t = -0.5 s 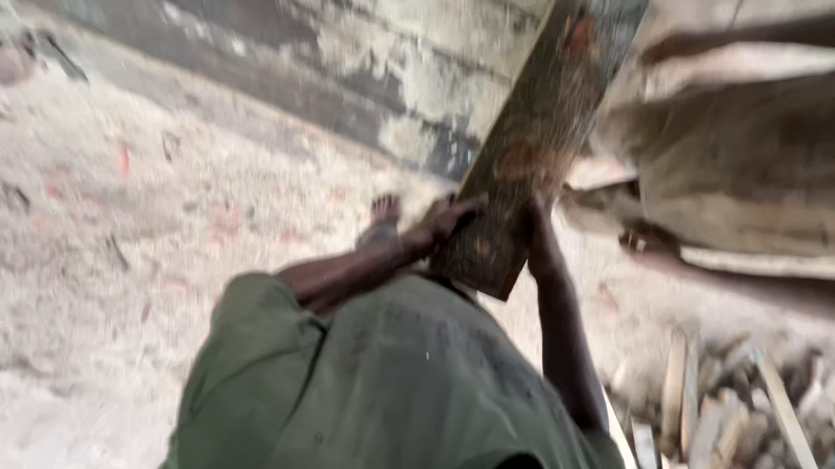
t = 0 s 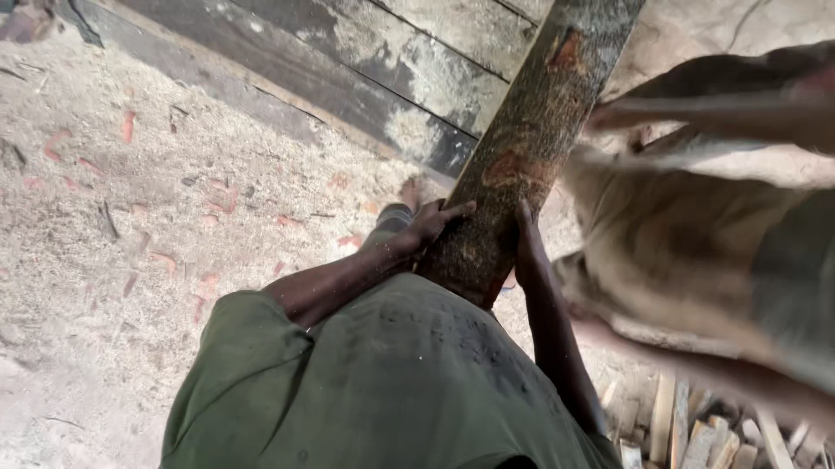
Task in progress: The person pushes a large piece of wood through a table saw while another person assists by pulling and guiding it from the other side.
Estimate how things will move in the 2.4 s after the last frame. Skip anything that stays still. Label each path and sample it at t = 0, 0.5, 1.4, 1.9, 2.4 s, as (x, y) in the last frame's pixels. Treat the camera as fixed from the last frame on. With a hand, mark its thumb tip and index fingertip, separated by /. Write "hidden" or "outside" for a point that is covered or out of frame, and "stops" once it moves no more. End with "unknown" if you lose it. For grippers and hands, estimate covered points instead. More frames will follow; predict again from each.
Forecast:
left hand: (474, 205)/(470, 209) (472, 198)/(462, 212) (465, 204)/(459, 207) (466, 205)/(436, 159) (466, 204)/(448, 184)
right hand: (525, 199)/(507, 213) (527, 198)/(518, 198) (554, 80)/(635, 68) (559, 75)/(644, 63) (564, 69)/(653, 57)

